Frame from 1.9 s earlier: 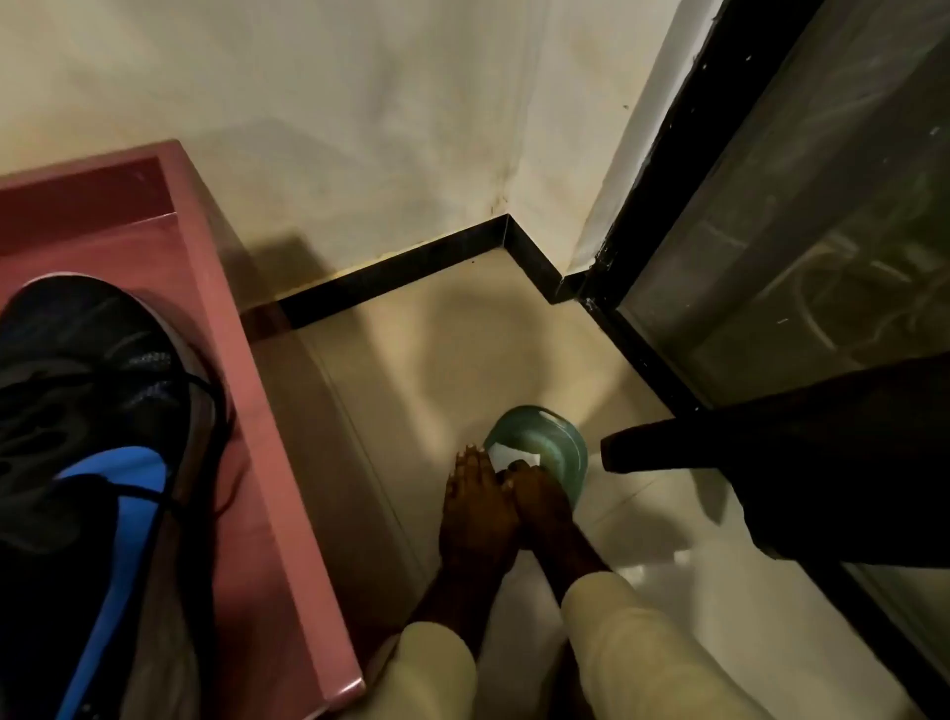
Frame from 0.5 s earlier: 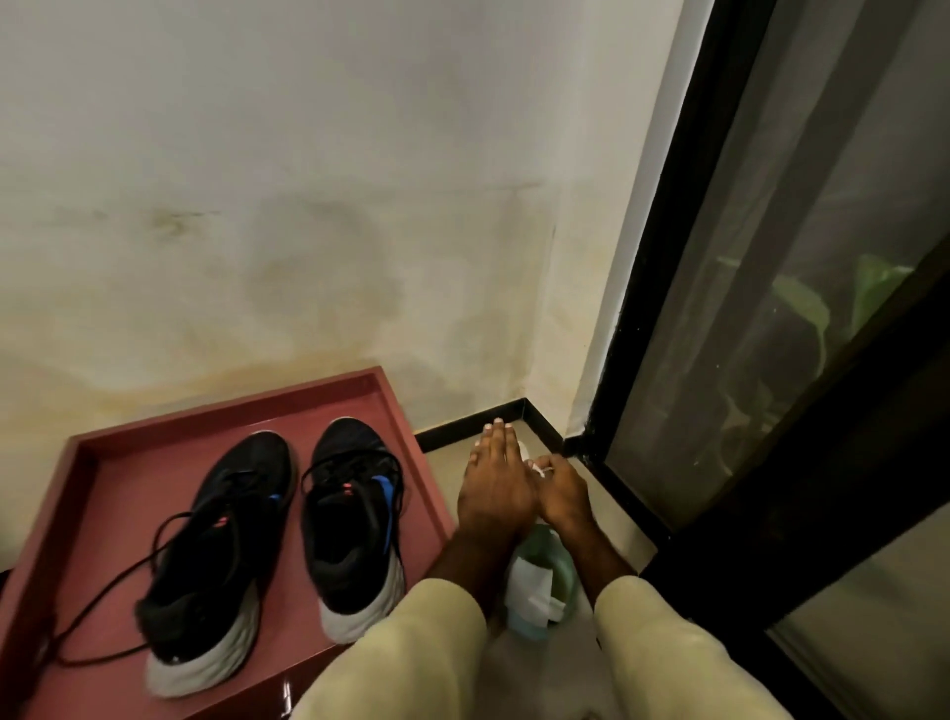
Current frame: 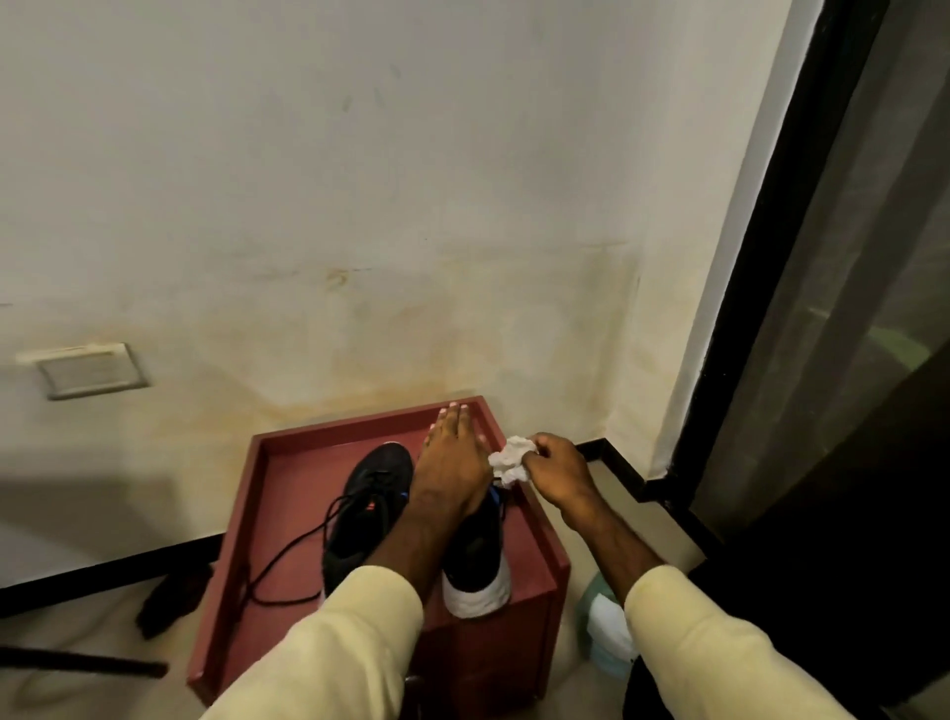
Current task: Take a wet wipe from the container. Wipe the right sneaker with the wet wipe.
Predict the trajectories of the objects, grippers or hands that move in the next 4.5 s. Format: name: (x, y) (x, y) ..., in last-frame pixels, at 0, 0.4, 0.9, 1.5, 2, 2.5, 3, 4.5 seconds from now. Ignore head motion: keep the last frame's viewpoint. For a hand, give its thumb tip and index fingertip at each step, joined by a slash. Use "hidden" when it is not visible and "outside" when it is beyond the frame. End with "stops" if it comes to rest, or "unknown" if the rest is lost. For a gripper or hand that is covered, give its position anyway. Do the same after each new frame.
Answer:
white wet wipe: (511, 460) (492, 466) (470, 439) (460, 423) (375, 425) (370, 453) (358, 465) (442, 377)
black sneaker with blue swoosh: (475, 546) (475, 546) (473, 543) (431, 483) (368, 452) (363, 442) (364, 445) (422, 493)
left hand: (472, 446)/(457, 414) (453, 523)/(461, 473) (464, 495)/(480, 469) (390, 465)/(424, 418) (323, 457)/(336, 401) (319, 458)/(327, 402) (328, 454)/(331, 405) (376, 480)/(392, 422)
right hand: (525, 460)/(519, 468) (492, 458)/(496, 448) (473, 442)/(473, 425) (474, 417)/(459, 410) (383, 442)/(380, 417) (382, 487)/(374, 460) (377, 487)/(367, 460) (453, 404)/(441, 383)

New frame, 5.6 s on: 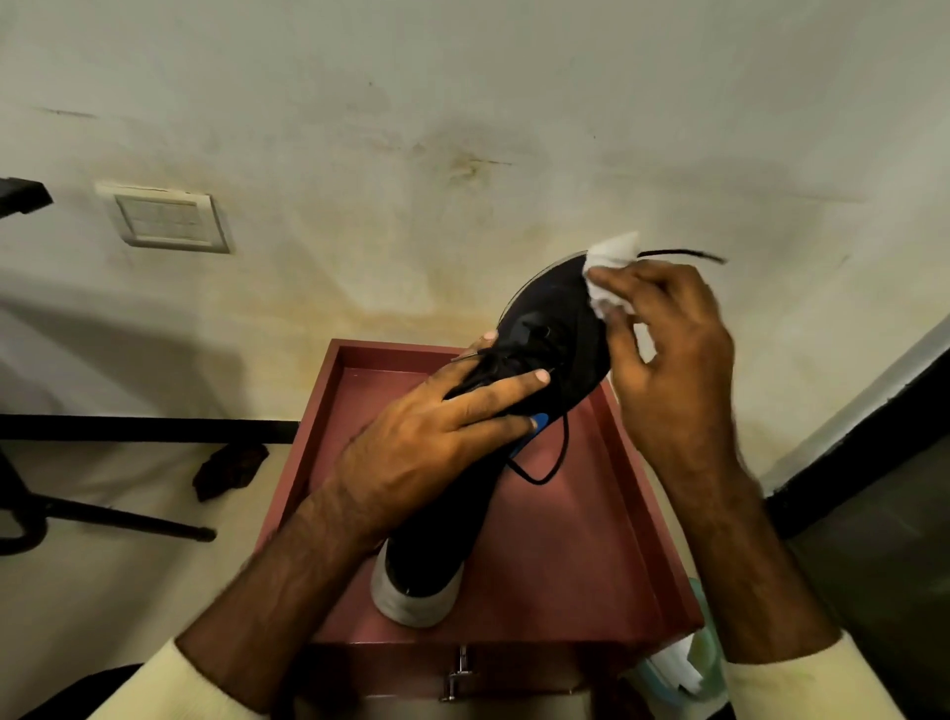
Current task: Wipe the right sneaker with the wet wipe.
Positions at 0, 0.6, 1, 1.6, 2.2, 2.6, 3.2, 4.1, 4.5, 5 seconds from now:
white wet wipe: (610, 272) (574, 290) (592, 300) (451, 410) (605, 442) (630, 431) (599, 463) (628, 572) (644, 600) (618, 652)
black sneaker with blue swoosh: (527, 379) (547, 420) (512, 389) (437, 369) (541, 516) (545, 472) (615, 550) (619, 533) (623, 541) (622, 542)
left hand: (498, 433)/(524, 409) (518, 448)/(535, 431) (445, 407)/(506, 388) (397, 377)/(421, 318) (549, 474)/(576, 448) (619, 561)/(621, 470) (609, 632)/(608, 502) (588, 670)/(607, 512) (602, 670)/(610, 518) (605, 667)/(610, 517)
right hand: (599, 319)/(579, 283) (614, 338)/(578, 306) (620, 367)/(591, 317) (495, 448)/(462, 426) (611, 454)/(589, 441) (634, 436)/(623, 406) (614, 469)/(596, 445) (634, 579)/(618, 546) (640, 608)/(634, 585) (618, 645)/(617, 635)

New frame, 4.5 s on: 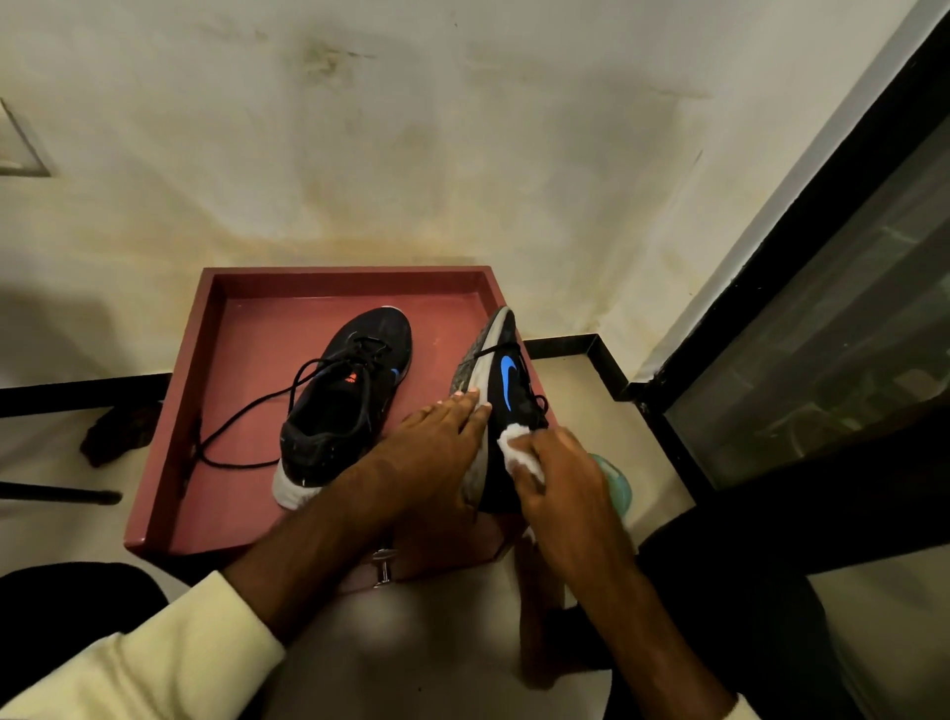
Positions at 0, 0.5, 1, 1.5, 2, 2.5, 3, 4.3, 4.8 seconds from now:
white wet wipe: (520, 450) (499, 492) (525, 463) (511, 344) (499, 356) (496, 392) (508, 404) (517, 420) (511, 459)
black sneaker with blue swoosh: (502, 408) (501, 408) (501, 411) (505, 414) (498, 408) (496, 414) (486, 401) (453, 393) (449, 392)
left hand: (489, 510)/(492, 392) (491, 507)/(491, 391) (486, 506)/(491, 393) (492, 504)/(492, 387) (489, 503)/(487, 381) (487, 502)/(485, 382) (471, 500)/(471, 376) (437, 489)/(422, 374) (438, 490)/(423, 378)
right hand: (516, 456)/(511, 441) (499, 487)/(498, 479) (521, 477)/(521, 462) (519, 344)/(513, 334) (494, 360)/(488, 356) (492, 401)/(481, 391) (517, 399)/(510, 391) (525, 412)/(507, 399) (503, 457)/(486, 441)

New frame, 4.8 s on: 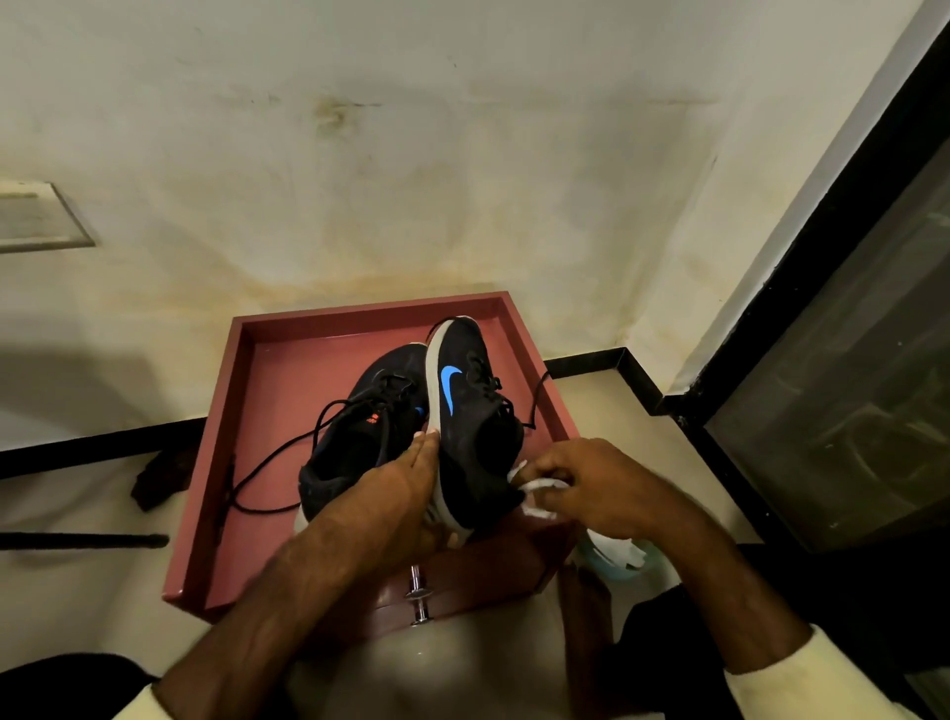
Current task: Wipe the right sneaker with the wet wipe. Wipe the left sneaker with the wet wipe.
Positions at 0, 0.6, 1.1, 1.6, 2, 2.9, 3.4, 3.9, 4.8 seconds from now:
white wet wipe: (539, 494) (549, 469) (544, 456) (544, 445) (477, 415) (332, 378) (307, 400) (267, 474) (336, 386)
black sneaker with blue swoosh: (471, 426) (474, 421) (469, 423) (441, 427) stops
black sneaker with blue swoosh: (367, 432) (367, 432) (367, 432) (367, 432) (363, 451) (328, 435) (323, 423) (317, 405) (350, 446)
left hand: (465, 531)/(443, 415) (493, 526)/(469, 426) (475, 511)/(457, 438) (436, 437)/(436, 444) (363, 436)/(406, 383) (284, 408)/(311, 353) (281, 400)/(303, 341) (277, 397)/(303, 344) (314, 381)/(312, 372)
right hand: (530, 493)/(512, 477) (534, 471)/(509, 467) (521, 465)/(503, 465) (522, 453)/(504, 454) (485, 413)/(465, 398) (334, 384)/(317, 363) (327, 411)/(303, 387) (300, 488)/(272, 468) (362, 398)/(335, 374)

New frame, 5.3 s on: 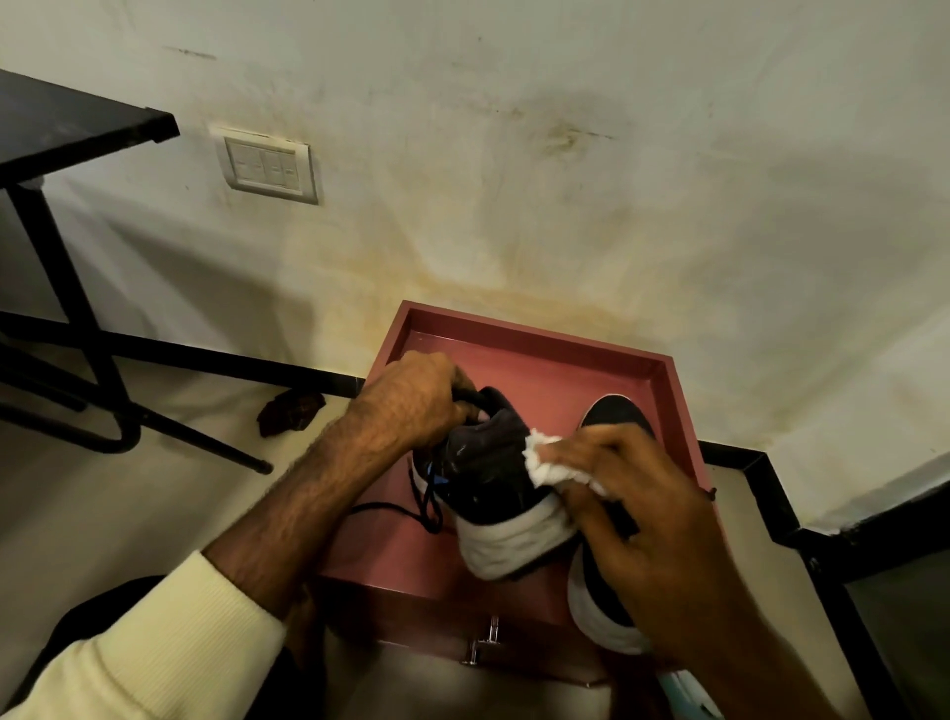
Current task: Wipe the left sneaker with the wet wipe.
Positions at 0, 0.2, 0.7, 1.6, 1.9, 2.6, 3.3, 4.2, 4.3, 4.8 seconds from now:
white wet wipe: (552, 463) (500, 484) (558, 429) (613, 380) (503, 436) (704, 361) (660, 383) (641, 422) (646, 407) (671, 360)
black sneaker with blue swoosh: (490, 478) (481, 486) (518, 484) (513, 485) (505, 479) (534, 474) (530, 461) (532, 469) (537, 447) (525, 376)
left hand: (473, 407)/(476, 393) (484, 418)/(484, 402) (495, 417)/(494, 402) (482, 404)/(530, 372) (494, 418)/(532, 383) (482, 417)/(548, 388) (508, 449)/(548, 431) (509, 385)/(514, 438) (523, 365)/(526, 426) (525, 383)/(533, 367)
right hand: (557, 485)/(535, 457) (519, 507)/(494, 474) (567, 461)/(552, 426) (613, 399)/(604, 373) (529, 462)/(511, 428) (694, 389)/(681, 355) (671, 402)/(656, 378) (656, 431)/(641, 414) (659, 425)/(643, 403) (668, 396)/(666, 357)

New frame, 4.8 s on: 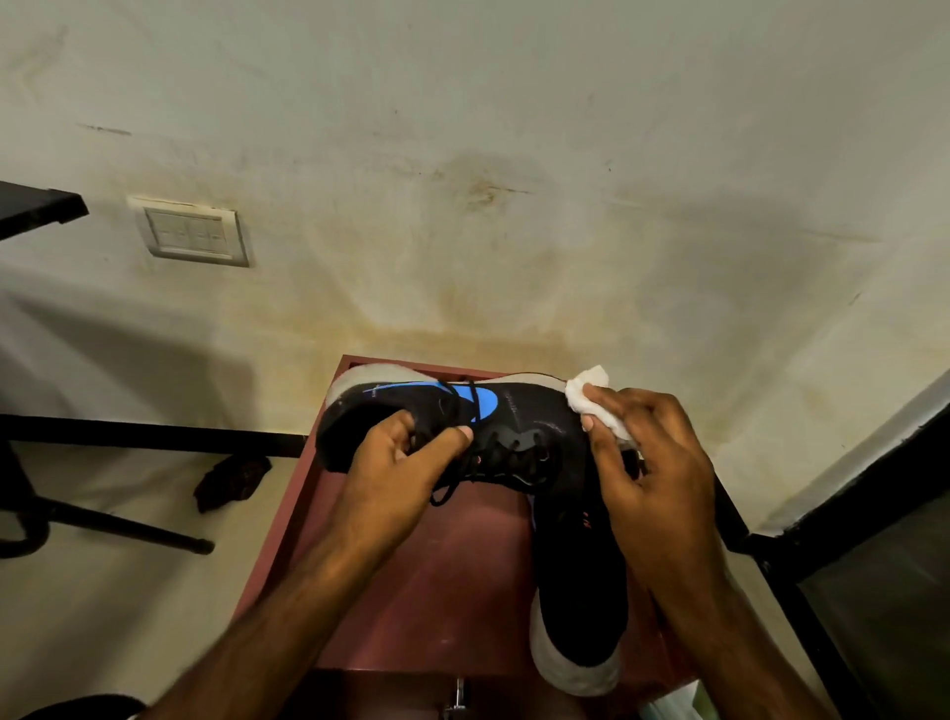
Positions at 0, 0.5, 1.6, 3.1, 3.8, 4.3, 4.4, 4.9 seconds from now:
white wet wipe: (592, 396) (516, 443) (493, 477) (465, 462) (519, 408) (503, 431) (526, 413) (490, 450)
black sneaker with blue swoosh: (457, 428) (423, 417) (397, 424) (468, 524) (467, 539) (462, 545) stops
left hand: (459, 433)/(466, 417) (426, 416)/(429, 405) (368, 404)/(361, 402) (478, 531)/(484, 523) (487, 562)/(464, 564) (474, 545)/(469, 544) (475, 544)/(471, 544) (460, 523)/(447, 527)
right hand: (594, 431)/(588, 394) (541, 464)/(516, 442) (522, 498)/(505, 467) (505, 479)/(482, 450) (552, 437)/(531, 411) (539, 451)/(521, 425) (542, 450)/(525, 422) (524, 477)/(500, 445)

